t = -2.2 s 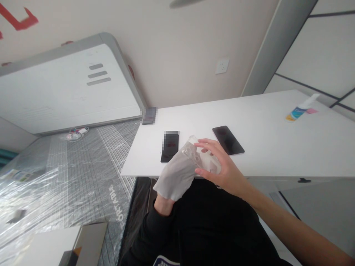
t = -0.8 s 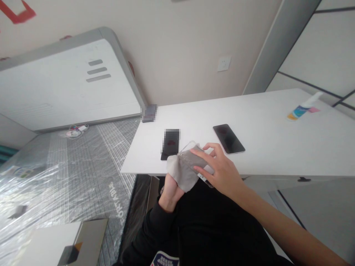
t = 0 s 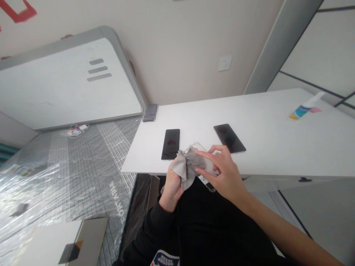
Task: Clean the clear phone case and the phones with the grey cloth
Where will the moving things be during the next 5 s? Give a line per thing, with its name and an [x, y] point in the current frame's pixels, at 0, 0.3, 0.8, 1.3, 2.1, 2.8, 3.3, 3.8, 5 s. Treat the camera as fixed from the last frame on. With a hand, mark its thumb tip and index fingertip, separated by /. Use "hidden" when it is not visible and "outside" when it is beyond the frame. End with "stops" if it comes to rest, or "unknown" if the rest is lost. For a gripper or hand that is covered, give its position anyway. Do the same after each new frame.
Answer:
grey cleaning cloth: [187, 166] [188, 166] [187, 166] [188, 166] [189, 166] [188, 167] [185, 168] [203, 170] [218, 189]
clear phone case: [204, 167] [204, 168] [204, 168] [204, 168] [207, 170] [205, 171] [211, 163] [205, 166] [227, 162]
left hand: [185, 154]/[190, 151] [186, 155]/[191, 152] [186, 154]/[192, 151] [188, 155]/[194, 152] [192, 162]/[189, 160] [186, 159]/[188, 159] [181, 155]/[192, 158] [198, 169]/[203, 167] [208, 213]/[236, 210]
right hand: [198, 166]/[195, 154] [198, 167]/[195, 154] [198, 168]/[196, 154] [199, 167]/[197, 154] [200, 169]/[198, 155] [198, 170]/[195, 157] [213, 166]/[210, 147] [204, 171]/[205, 146] [232, 159]/[232, 131]

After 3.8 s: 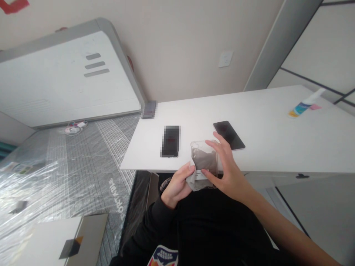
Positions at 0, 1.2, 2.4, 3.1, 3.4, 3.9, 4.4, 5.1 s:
grey cleaning cloth: [202, 167] [217, 185] [216, 184] [211, 176] [215, 169] [212, 161] [220, 178] [202, 169]
clear phone case: [204, 163] [227, 158] [229, 158] [224, 164] [228, 165] [220, 166] [241, 159] [229, 174]
left hand: [197, 166]/[202, 164] [207, 209]/[234, 206] [215, 209]/[238, 187] [215, 213]/[236, 177] [223, 216]/[243, 174] [225, 196]/[228, 149] [237, 210]/[236, 189] [184, 168]/[208, 159]
right hand: [203, 168]/[204, 143] [232, 156]/[231, 127] [225, 158]/[241, 122] [223, 167]/[235, 131] [219, 175]/[237, 138] [209, 179]/[225, 148] [246, 145]/[242, 124] [233, 169]/[219, 136]

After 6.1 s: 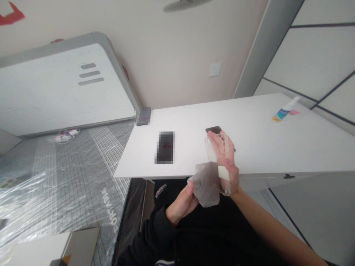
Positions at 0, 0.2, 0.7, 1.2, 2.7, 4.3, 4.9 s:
grey cleaning cloth: [206, 184] [201, 178] [186, 165] [182, 161] [189, 168] [179, 166] [201, 192]
clear phone case: [219, 163] [212, 173] [208, 183] [207, 180] [204, 167] [192, 176] [207, 184]
left hand: [191, 180]/[212, 175] [185, 174]/[207, 169] [178, 169]/[188, 152] [187, 172]/[185, 158] [191, 175]/[190, 167] [179, 163]/[178, 157] [208, 206]/[210, 186]
right hand: [224, 156]/[222, 130] [214, 171]/[215, 142] [213, 171]/[206, 149] [205, 165]/[200, 150] [213, 158]/[217, 155] [198, 178]/[201, 171] [204, 161]/[204, 156]

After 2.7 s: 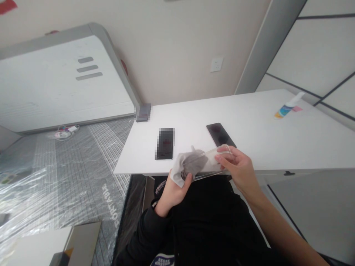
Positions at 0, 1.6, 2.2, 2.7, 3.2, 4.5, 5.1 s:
grey cleaning cloth: [189, 165] [179, 162] [201, 188] [194, 180] [190, 165] [172, 178] [177, 168]
clear phone case: [204, 163] [193, 173] [208, 180] [205, 188] [203, 160] [193, 144] [193, 144]
black-screen phone with lilac back: [221, 135] [221, 135] [221, 135] hidden hidden [218, 135] [216, 145]
left hand: [192, 172]/[190, 163] [179, 160]/[178, 154] [208, 202]/[210, 183] [203, 179]/[201, 170] [194, 180]/[192, 158] [162, 168]/[168, 165] [168, 164]/[175, 148]
right hand: [213, 155]/[217, 152] [198, 175]/[202, 168] [205, 158]/[204, 153] [192, 164]/[184, 154] [194, 144]/[189, 140] [210, 135]/[216, 125] [215, 145]/[211, 134]

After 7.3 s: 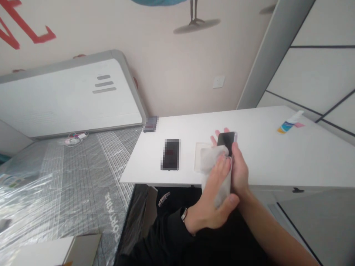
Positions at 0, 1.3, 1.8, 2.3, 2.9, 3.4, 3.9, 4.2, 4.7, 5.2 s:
grey cleaning cloth: [215, 168] [191, 172] [192, 174] [193, 176] [195, 190] [193, 195] [193, 197] [192, 194] [169, 183] hidden
clear phone case: [202, 157] [202, 161] [203, 163] [208, 165] [210, 164] [203, 160] [202, 158] [198, 156] [195, 154] [190, 157]
black-screen phone with lilac back: [226, 150] [203, 159] [203, 160] [207, 163] [210, 163] [202, 159] [200, 157] [197, 156] [194, 153] [189, 156]
left hand: [235, 196]/[225, 158] [201, 176]/[193, 166] [202, 177]/[193, 167] [204, 182]/[195, 166] [206, 184]/[206, 179] [199, 176]/[200, 176] [196, 175]/[195, 175] [195, 174]/[194, 169] [176, 171]/[171, 158] [172, 169]/[164, 160]
right hand: [229, 148]/[221, 133] [199, 155]/[199, 144] [195, 158]/[195, 147] [203, 146]/[204, 147] [203, 140]/[203, 142] [212, 139]/[207, 146] [214, 148]/[206, 153] [202, 174]/[203, 176] [198, 163]/[196, 155] [197, 166]/[196, 155]

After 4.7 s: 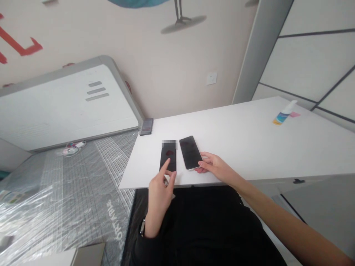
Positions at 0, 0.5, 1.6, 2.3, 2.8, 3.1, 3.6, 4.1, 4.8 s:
grey cleaning cloth: [168, 185] hidden [181, 187] [200, 187] [214, 158] [221, 137] [221, 158] [216, 155] [216, 155]
small white spray bottle with colourful label: [283, 115] [283, 115] [283, 115] [283, 115] [283, 115] [283, 115] [283, 115] [280, 110] [233, 148]
left hand: [174, 172]/[169, 160] [171, 170]/[162, 162] [174, 175]/[172, 156] [198, 186]/[200, 174] [198, 152]/[194, 158] [208, 146]/[210, 145] [216, 165]/[211, 147] [169, 154]/[167, 145] [180, 167]/[173, 150]
right hand: [195, 162]/[193, 154] [195, 165]/[193, 154] [184, 197]/[182, 175] [209, 176]/[205, 176] [226, 141]/[233, 143] [244, 138]/[252, 141] [223, 159]/[219, 144] [270, 105]/[271, 102] [223, 151]/[214, 135]

